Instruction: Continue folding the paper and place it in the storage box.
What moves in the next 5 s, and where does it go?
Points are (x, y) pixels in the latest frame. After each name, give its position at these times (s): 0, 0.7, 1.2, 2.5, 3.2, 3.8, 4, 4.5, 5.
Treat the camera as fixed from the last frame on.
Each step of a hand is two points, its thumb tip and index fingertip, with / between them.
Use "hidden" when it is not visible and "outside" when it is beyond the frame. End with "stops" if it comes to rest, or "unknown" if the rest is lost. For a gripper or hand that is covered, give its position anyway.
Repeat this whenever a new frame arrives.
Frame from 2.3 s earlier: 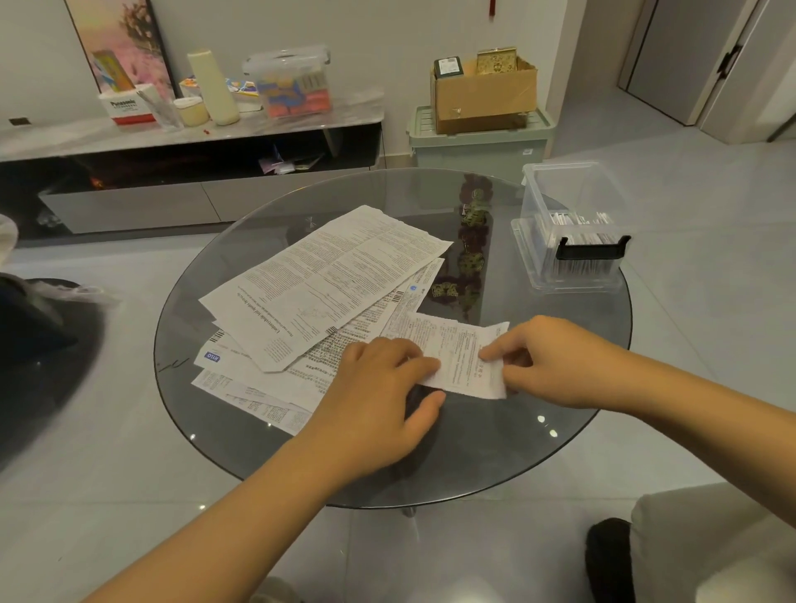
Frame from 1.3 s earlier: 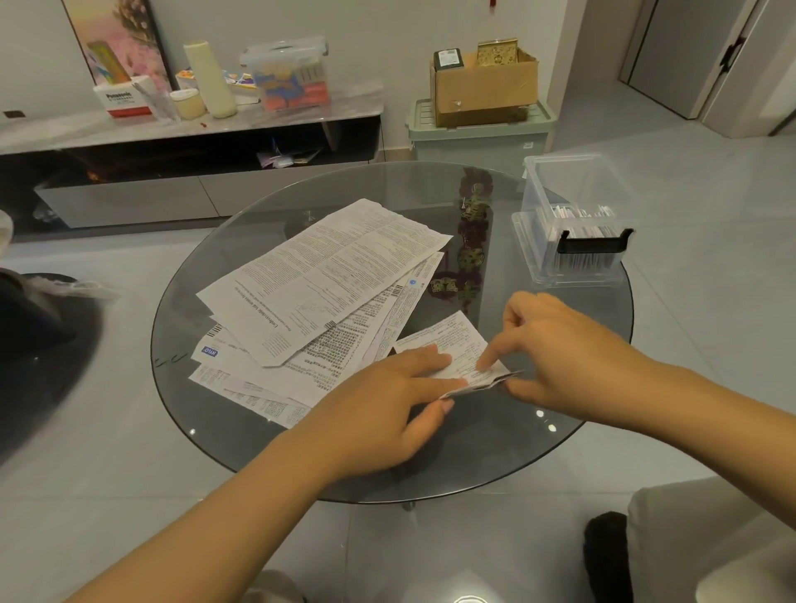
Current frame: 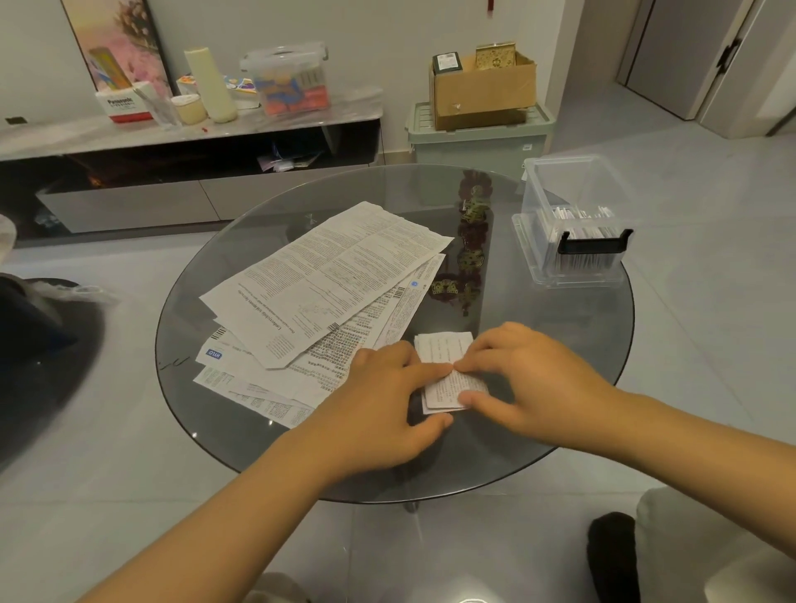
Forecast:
white printed paper leaflet: (448, 372) (447, 354) (444, 355) (530, 208) (624, 180) (611, 205) hidden hidden hidden
left hand: (455, 410)/(460, 355) (451, 363)/(439, 371) (433, 368)/(430, 325) (503, 201)/(514, 193) (628, 214)/(615, 239) (619, 220)/(604, 239) (617, 218)/(604, 235) (631, 228)/(633, 218) (621, 214)/(621, 184)
right hand: (452, 391)/(437, 357) (452, 349)/(455, 345) (456, 356)/(443, 326) (547, 199)/(524, 169) (643, 174)/(624, 172) (621, 199)/(605, 209) (619, 202)/(598, 216) (645, 199)/(630, 181) (646, 200)/(626, 177)

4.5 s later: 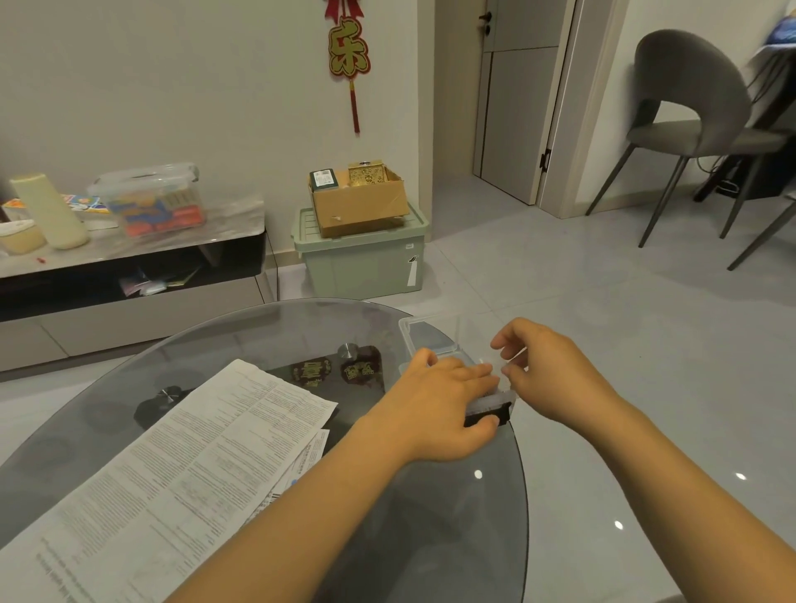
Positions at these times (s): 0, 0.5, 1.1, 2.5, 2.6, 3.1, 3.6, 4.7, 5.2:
large white printed paper leaflet: (164, 491) (164, 491) (164, 491) (260, 488) (254, 481) (258, 474) (298, 486) (304, 522) (333, 553)
left hand: (499, 415)/(502, 378) (487, 403)/(483, 353) (334, 522)/(332, 453) outside/(144, 537) outside/(100, 529) outside/(224, 527) outside/(316, 540) outside/(347, 576) outside
right hand: (507, 362)/(490, 345) (508, 367)/(486, 344) (371, 464)/(347, 444) (317, 515)/(329, 518) (323, 512)/(331, 513) (339, 507)/(352, 519) (365, 541)/(377, 456) outside/(330, 592) (342, 579)/(350, 555)

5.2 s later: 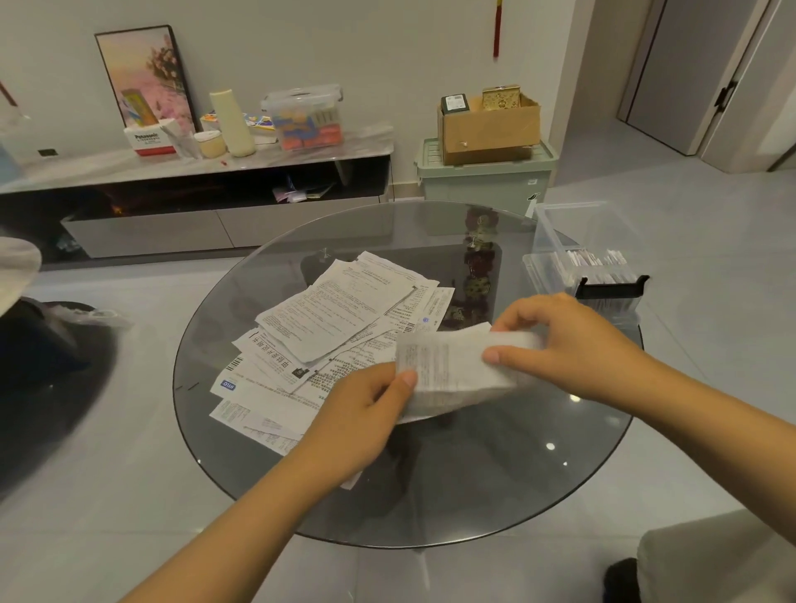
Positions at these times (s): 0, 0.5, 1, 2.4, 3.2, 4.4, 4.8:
large white printed paper leaflet: (455, 367) (435, 365) (436, 371) (452, 374) (451, 375) (455, 391) (457, 398)
left hand: (412, 368)/(429, 401) (419, 381)/(370, 297) (419, 397)/(435, 363) (435, 387)/(433, 349) (416, 393)/(433, 384) (445, 394)/(453, 369) (439, 403)/(454, 389)
right hand: (478, 353)/(486, 339) (464, 374)/(467, 285) (472, 379)/(440, 345) (484, 387)/(481, 367) (479, 393)/(467, 350) (467, 388)/(461, 351) (467, 395)/(460, 380)

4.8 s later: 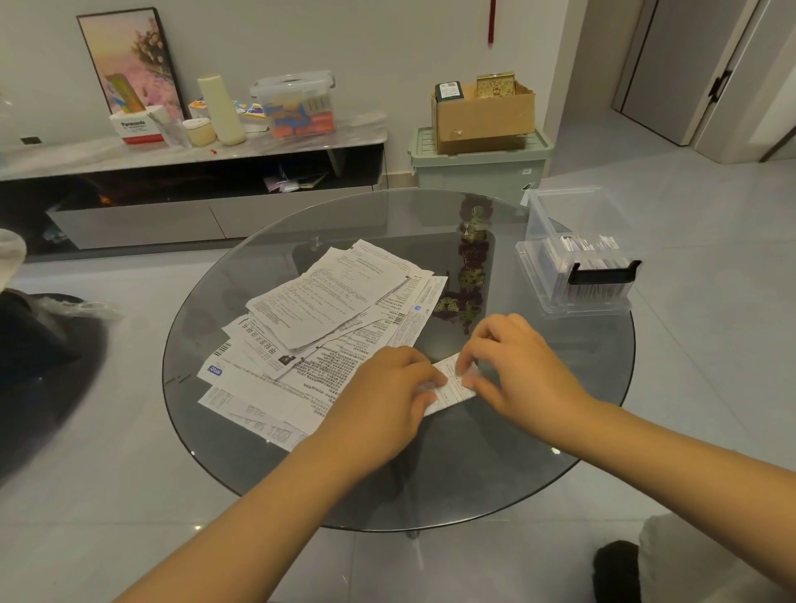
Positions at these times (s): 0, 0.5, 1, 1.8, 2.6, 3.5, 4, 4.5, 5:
large white printed paper leaflet: (449, 384) (450, 394) (443, 376) (438, 363) (436, 363) (457, 355) (527, 287) (610, 202) (636, 222)
left hand: (432, 389)/(446, 375) (452, 420)/(456, 386) (445, 375)/(437, 387) (440, 372)/(426, 327) (433, 347)/(416, 311) (459, 345)/(462, 349) (522, 273)/(530, 267) (600, 192)/(609, 177) (621, 249)/(625, 258)
right hand: (459, 381)/(453, 367) (445, 419)/(426, 376) (452, 368)/(453, 366) (449, 358)/(454, 360) (439, 345)/(450, 342) (465, 354)/(454, 353) (522, 283)/(519, 291) (617, 197)/(611, 197) (648, 217)/(652, 219)

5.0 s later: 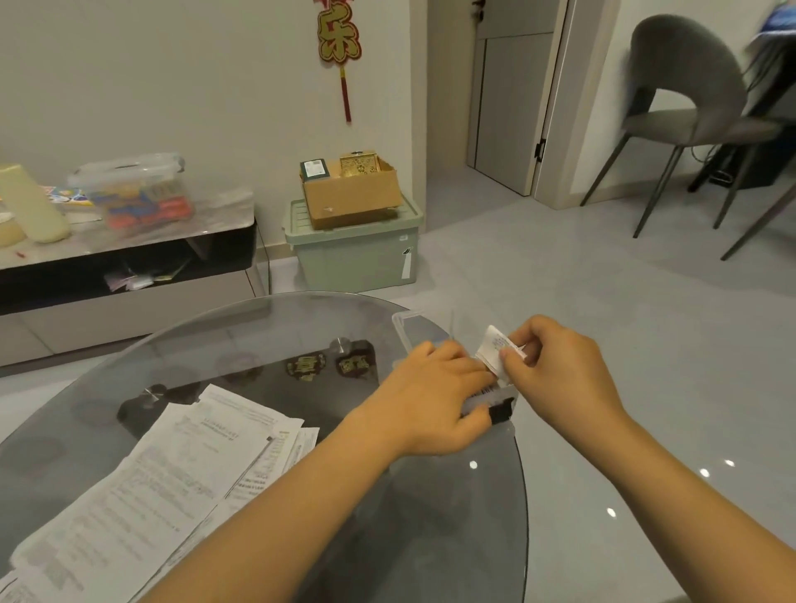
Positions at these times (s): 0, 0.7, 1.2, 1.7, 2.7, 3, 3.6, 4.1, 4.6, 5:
large white printed paper leaflet: (498, 352) (496, 350) (488, 376) (501, 376) hidden hidden hidden hidden hidden hidden
small white printed paper leaflet: (139, 504) (139, 504) (139, 504) (139, 504) (139, 504) (139, 504) (154, 501) (238, 547) (273, 558) (291, 560)
left hand: (488, 400)/(496, 387) (495, 398)/(483, 384) (498, 404)/(482, 386) (502, 414)/(501, 384) (446, 440)/(451, 362) (300, 530)/(293, 443) (165, 565)/(152, 538) outside (236, 602)/(200, 511) outside/(310, 596)
right hand: (507, 346)/(511, 348) (498, 343)/(506, 343) (490, 355)/(486, 359) (514, 368)/(499, 365) (454, 376)/(453, 364) (340, 477)/(341, 463) (275, 533)/(269, 493) outside/(277, 601) (316, 562)/(315, 491) (338, 542)/(319, 513)

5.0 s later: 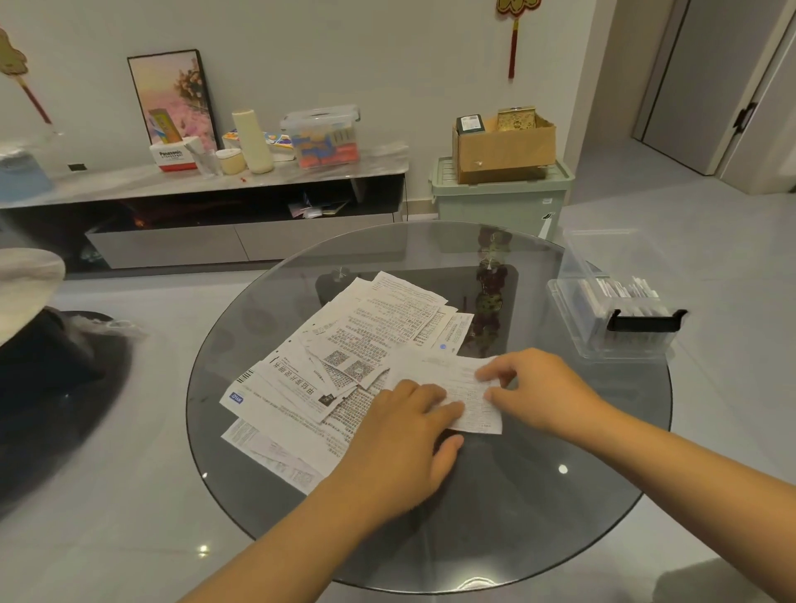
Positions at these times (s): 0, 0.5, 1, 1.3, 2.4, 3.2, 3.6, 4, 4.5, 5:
small white printed paper leaflet: (445, 389) (445, 389) (452, 399) (455, 404) (467, 416) (459, 427) (465, 430) (463, 416) (466, 418) (472, 409)
left hand: (458, 436)/(457, 417) (461, 431)/(463, 431) (429, 409)/(428, 360) (426, 419)/(437, 404) (457, 431)/(465, 424) (457, 441)/(459, 419) (465, 453)/(464, 429) (468, 413)/(461, 417) (463, 406)/(467, 399) (470, 401)/(469, 404)
right hand: (486, 385)/(470, 366) (493, 420)/(482, 417) (471, 401)/(473, 386) (476, 409)/(459, 370) (473, 423)/(481, 418) (471, 414)/(458, 405) (466, 455)/(456, 422) (474, 412)/(467, 406) (473, 427)/(464, 425) (491, 404)/(492, 419)

